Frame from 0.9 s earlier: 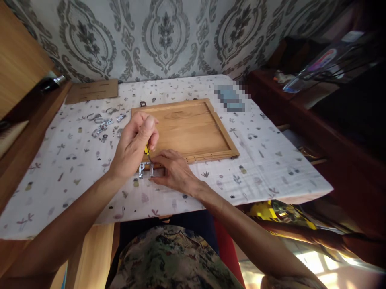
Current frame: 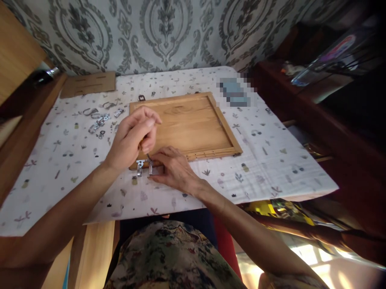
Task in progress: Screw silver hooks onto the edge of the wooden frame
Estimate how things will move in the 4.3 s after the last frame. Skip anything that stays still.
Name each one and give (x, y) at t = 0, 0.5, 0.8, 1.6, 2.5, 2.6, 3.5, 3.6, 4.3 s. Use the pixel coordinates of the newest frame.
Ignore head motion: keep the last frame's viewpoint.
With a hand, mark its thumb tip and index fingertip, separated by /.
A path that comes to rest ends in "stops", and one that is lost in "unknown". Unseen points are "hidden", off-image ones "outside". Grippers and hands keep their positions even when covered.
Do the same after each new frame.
yellow-handled screwdriver: (146, 153) (146, 154) hidden hidden hidden hidden (87, 154) (77, 155) (180, 115)
left hand: (159, 118)/(158, 125) (156, 112)/(159, 128) (159, 118)/(161, 127) (158, 125)/(161, 133) (158, 118)/(160, 134) (165, 121)/(165, 136) (87, 119)/(92, 134) (79, 118)/(84, 132) (94, 113)/(100, 112)
right hand: (148, 177)/(149, 161) (148, 178)/(148, 159) (148, 177)/(148, 159) (148, 178)/(150, 162) (148, 177)/(149, 161) (148, 177)/(149, 162) (149, 178)/(149, 160) (149, 170)/(149, 153) (163, 116)/(163, 111)

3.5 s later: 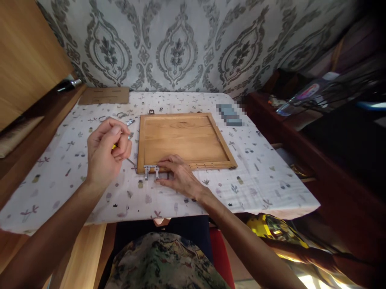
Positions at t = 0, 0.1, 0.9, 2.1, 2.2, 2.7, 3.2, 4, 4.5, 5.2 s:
yellow-handled screwdriver: (119, 152) (113, 152) (190, 130) (185, 143) (185, 144) (186, 144) stops
silver hook: (130, 135) (130, 135) (130, 135) (130, 135) (130, 135) (130, 135) (130, 135) (132, 143) (129, 151) (128, 155)
left hand: (124, 125)/(126, 137) (119, 124)/(121, 135) (120, 121)/(122, 120) (136, 169)/(149, 167) (135, 169)/(150, 166) (139, 171)/(158, 174) (117, 136)/(125, 136) (127, 141)/(125, 144) (127, 155)/(123, 160) (125, 114)/(122, 109)
right hand: (155, 182)/(155, 166) (156, 175)/(157, 160) (177, 129)/(176, 125) (184, 135)/(180, 138) (184, 135)/(180, 137) (184, 135)/(180, 137) (186, 132)/(181, 137) (185, 134)/(180, 137) (188, 133)/(180, 139) (188, 133)/(179, 138)

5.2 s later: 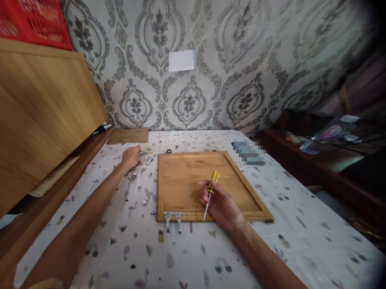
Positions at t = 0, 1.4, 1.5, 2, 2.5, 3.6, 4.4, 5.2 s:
yellow-handled screwdriver: (211, 189) (209, 190) (210, 190) (204, 207) outside (212, 239) (206, 233) (214, 231)
silver hook: (149, 161) (149, 167) (149, 166) (152, 180) (197, 287) (193, 226) (190, 220) (189, 222)
left hand: (144, 152)/(142, 148) (153, 169)/(152, 163) (153, 169)/(152, 163) (154, 181)/(154, 177) (203, 274)/(190, 274) (182, 208)/(182, 212) (184, 211)/(184, 215) (183, 212)/(181, 216)
right hand: (210, 180)/(200, 183) (208, 180)/(200, 183) (208, 180)/(200, 183) (197, 205)/(197, 212) outside (193, 230)/(196, 234) (190, 229)/(192, 231) (197, 223)/(198, 230)

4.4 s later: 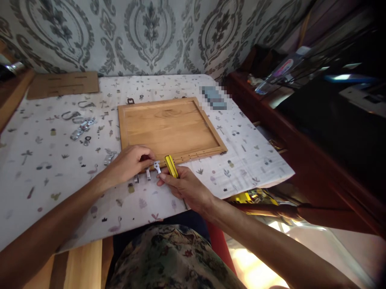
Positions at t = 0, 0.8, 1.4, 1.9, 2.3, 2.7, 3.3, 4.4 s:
left hand: (153, 161)/(153, 164) (152, 162)/(151, 166) (151, 162)/(151, 166) (151, 162)/(151, 167) (151, 162)/(151, 167) (151, 163)/(150, 167) (144, 159)/(145, 164) (146, 159)/(153, 164)
right hand: (158, 174)/(161, 175) (165, 167)/(167, 173) (171, 169)/(159, 165) stops

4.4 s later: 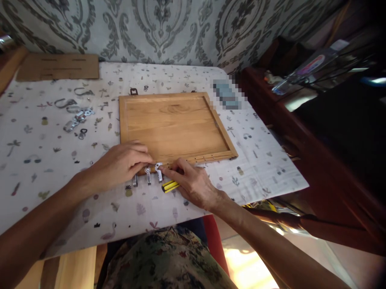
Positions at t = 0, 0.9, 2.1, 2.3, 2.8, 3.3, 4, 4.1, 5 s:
left hand: (147, 159)/(155, 166) (143, 170)/(148, 173) (142, 165)/(147, 176) (133, 155)/(146, 164) (91, 118)/(107, 118) (87, 126)/(97, 125) (92, 144)/(94, 148) (90, 144)/(92, 148) (88, 143)/(89, 147)

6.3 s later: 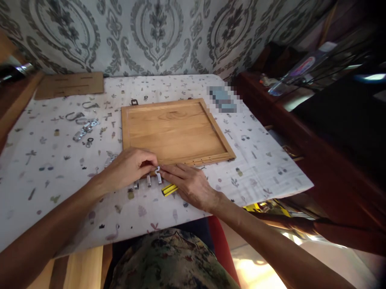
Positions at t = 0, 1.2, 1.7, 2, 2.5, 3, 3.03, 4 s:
yellow-handled screwdriver: (175, 188) (175, 187) (175, 187) (176, 188) (181, 145) (179, 158) (180, 158) (181, 155)
left hand: (152, 166)/(154, 172) (145, 160)/(150, 164) (145, 169)/(155, 169) (144, 170)/(152, 172) stops
right hand: (177, 179)/(158, 173) (174, 179)/(159, 173) (175, 179)/(159, 174) (176, 179)/(159, 173) (193, 130)/(177, 135) (191, 152)/(178, 153) (191, 153)/(179, 154) (193, 149)/(180, 151)

